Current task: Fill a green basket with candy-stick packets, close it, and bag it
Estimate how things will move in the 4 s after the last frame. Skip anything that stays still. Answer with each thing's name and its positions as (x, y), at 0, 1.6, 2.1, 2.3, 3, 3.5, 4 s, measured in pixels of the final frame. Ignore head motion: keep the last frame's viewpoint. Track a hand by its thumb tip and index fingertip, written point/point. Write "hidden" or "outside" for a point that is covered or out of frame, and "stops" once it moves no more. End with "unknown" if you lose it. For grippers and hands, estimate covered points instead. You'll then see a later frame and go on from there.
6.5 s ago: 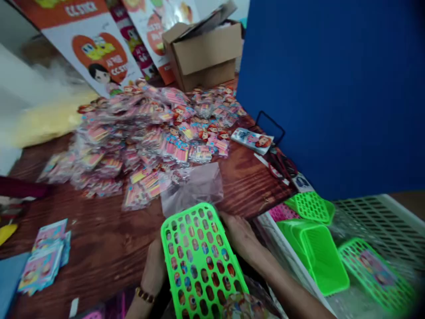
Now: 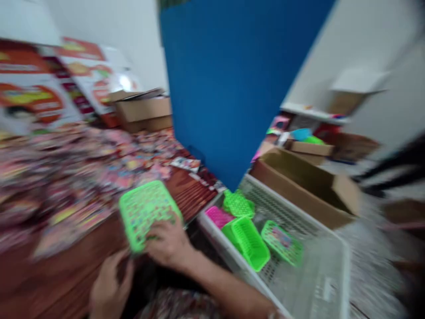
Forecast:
pink and blue cartoon label card: hidden hidden outside outside (157, 254) (162, 269) (156, 226)
left hand: (139, 255)/(139, 245) (120, 295)/(127, 275) outside outside (124, 284)/(112, 253) (137, 251)/(142, 246) (131, 252)/(140, 241)
right hand: (144, 255)/(146, 250) (160, 237)/(149, 228) unknown

